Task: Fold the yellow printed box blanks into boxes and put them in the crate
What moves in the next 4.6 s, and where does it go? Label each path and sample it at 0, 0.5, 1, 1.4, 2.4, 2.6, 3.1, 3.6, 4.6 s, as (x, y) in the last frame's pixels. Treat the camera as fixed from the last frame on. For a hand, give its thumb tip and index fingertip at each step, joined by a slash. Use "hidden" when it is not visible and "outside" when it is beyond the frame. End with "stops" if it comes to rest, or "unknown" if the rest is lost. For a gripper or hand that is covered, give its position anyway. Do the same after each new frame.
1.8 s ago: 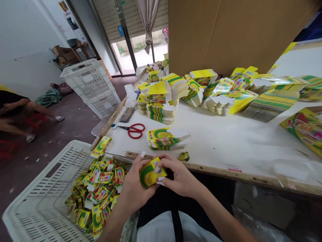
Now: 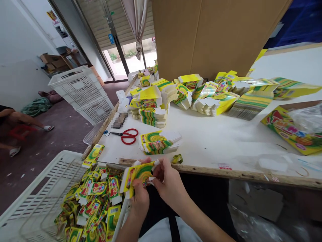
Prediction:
yellow printed box: (139, 175) (135, 172) (141, 171) (147, 178) (157, 183) (153, 178) (148, 177) (100, 209) (100, 209)
yellow printed box: (157, 139) (157, 139) (157, 139) (157, 139) (157, 139) (157, 139) (157, 139) (157, 139) (138, 168)
right hand: (152, 180)/(155, 171) (151, 182)/(153, 170) (152, 185)/(148, 170) (164, 170)/(155, 173) (162, 182)/(150, 167) (164, 181)/(152, 170) (157, 180)/(153, 159) (165, 143)/(158, 134) (146, 186)/(146, 170)

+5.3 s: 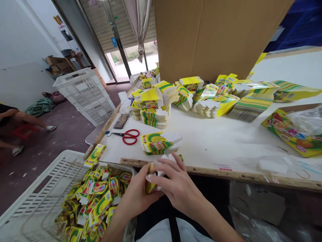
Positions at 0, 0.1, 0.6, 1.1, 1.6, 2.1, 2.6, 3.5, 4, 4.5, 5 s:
yellow printed box: (152, 179) (153, 174) (160, 173) (153, 176) (154, 180) (152, 177) (128, 170) (100, 207) stops
yellow printed box: (158, 140) (158, 140) (158, 140) (158, 140) (158, 140) (158, 140) (158, 140) (147, 147) (140, 165) (150, 178) (164, 181)
left hand: (159, 192)/(155, 166) (159, 187)/(153, 166) (163, 186)/(156, 166) (157, 182)/(148, 162) (158, 192)/(152, 165) (157, 190)/(149, 162) (134, 178)/(127, 166) (151, 178)/(151, 159) unknown
right hand: (160, 178)/(149, 177) (162, 175)/(160, 159) (168, 164)/(150, 162) (159, 180)/(146, 165) (167, 181)/(155, 185) (164, 180)/(156, 183) (162, 160)/(160, 146) (161, 154)/(157, 140) (149, 182)/(149, 166) (164, 172)/(154, 175) (161, 171)/(152, 161)

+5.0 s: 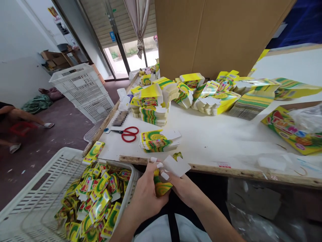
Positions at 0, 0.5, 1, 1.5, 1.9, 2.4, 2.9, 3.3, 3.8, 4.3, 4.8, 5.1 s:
yellow printed box: (165, 179) (157, 167) (158, 170) (120, 176) (96, 182) (96, 182) (96, 182) (96, 182) (96, 182) (96, 182) hidden hidden
yellow printed box: (157, 138) (157, 138) (157, 138) (157, 138) (154, 136) (127, 164) (150, 159) (158, 171) (157, 170) (156, 168) (116, 172) (101, 186)
left hand: (165, 188)/(162, 164) (158, 177)/(151, 160) (159, 180)/(154, 158) (124, 185)/(120, 168) (143, 191)/(143, 173) (114, 163)/(133, 157) (134, 163)/(133, 153) (163, 183)/(157, 160) (162, 182)/(158, 161) (158, 180)/(150, 159) (124, 179)/(117, 167) (132, 184)/(129, 170)
right hand: (162, 168)/(153, 159) (166, 169)/(156, 155) (165, 175)/(160, 165) (157, 157)/(156, 137) (165, 140)/(161, 132) (141, 188)/(141, 165) (164, 163)/(156, 163) (165, 169)/(167, 147) (157, 179)/(152, 157) (167, 171)/(157, 168) (163, 153)/(161, 138) (166, 141)/(160, 133)

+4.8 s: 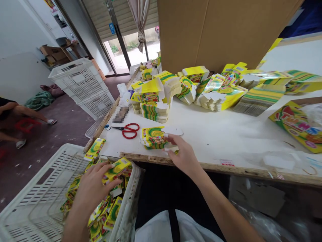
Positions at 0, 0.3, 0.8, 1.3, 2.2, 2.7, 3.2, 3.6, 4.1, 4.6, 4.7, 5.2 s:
yellow printed box: (116, 170) (101, 184) (101, 184) (101, 184) (101, 184) (101, 184) (101, 184) hidden hidden hidden hidden hidden
yellow printed box: (156, 134) (154, 134) (130, 168) (150, 163) (166, 175) (161, 167) (159, 166) (107, 182) hidden hidden hidden hidden
yellow printed box: hidden hidden (158, 135) (158, 135) (158, 135) (158, 135) (158, 135) (158, 135) (141, 150) (149, 166) (149, 169) (160, 173)
left hand: (125, 177)/(118, 165) (133, 181)/(130, 168) (116, 165)/(134, 155) (144, 160)/(142, 156) (167, 187)/(161, 161) (160, 176)/(155, 159) (160, 177)/(155, 159) (117, 178)/(111, 167) (140, 172)/(144, 151) (144, 167)/(149, 159) (149, 167)/(150, 164) (169, 186)/(161, 160)
right hand: (164, 151)/(162, 136) (167, 138)/(161, 131) (147, 182)/(148, 162) (160, 166)/(157, 161) (164, 165)/(156, 155) (170, 167)/(162, 149) (169, 171)/(161, 167) (166, 138)/(161, 130) (156, 160)/(156, 147) (157, 173)/(154, 165) (164, 169)/(159, 168) (170, 168)/(172, 146)

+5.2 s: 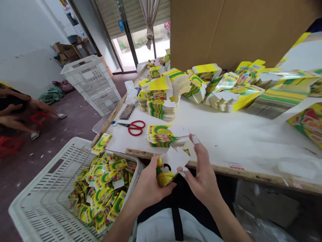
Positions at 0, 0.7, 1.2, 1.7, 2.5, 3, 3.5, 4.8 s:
yellow printed box: (168, 170) (165, 168) (160, 167) (153, 163) hidden hidden hidden hidden
yellow printed box: (164, 133) (164, 133) (164, 133) (164, 133) (158, 133) (143, 162) (154, 162) (169, 170)
left hand: (174, 184)/(167, 158) (162, 177)/(157, 157) (163, 175)/(155, 154) (152, 173)/(148, 157) (167, 191)/(167, 171) (134, 160)/(150, 152) (148, 164)/(155, 153) (170, 179)/(159, 156)
right hand: (177, 166)/(180, 144) (172, 172)/(162, 160) (170, 172)/(161, 165) (159, 173)/(158, 147) (173, 136)/(164, 128) (159, 176)/(157, 153) (161, 176)/(158, 159) (178, 168)/(178, 143)

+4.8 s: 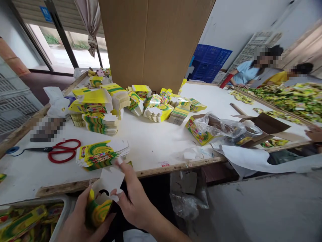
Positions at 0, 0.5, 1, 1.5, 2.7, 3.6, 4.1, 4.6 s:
yellow printed box: (102, 201) (107, 214) (105, 195) (103, 204) hidden hidden hidden hidden
yellow printed box: (100, 152) (100, 152) (100, 152) (100, 152) (49, 203) (90, 201) (104, 209) (95, 206)
left hand: (109, 210)/(97, 185) (108, 218)/(109, 195) unknown
right hand: (108, 196)/(111, 165) (95, 208)/(90, 196) (111, 193)/(100, 178) (117, 201)/(109, 197) (81, 203)/(80, 184) (99, 205)/(80, 213) (99, 204)/(96, 185) (110, 200)/(94, 184)

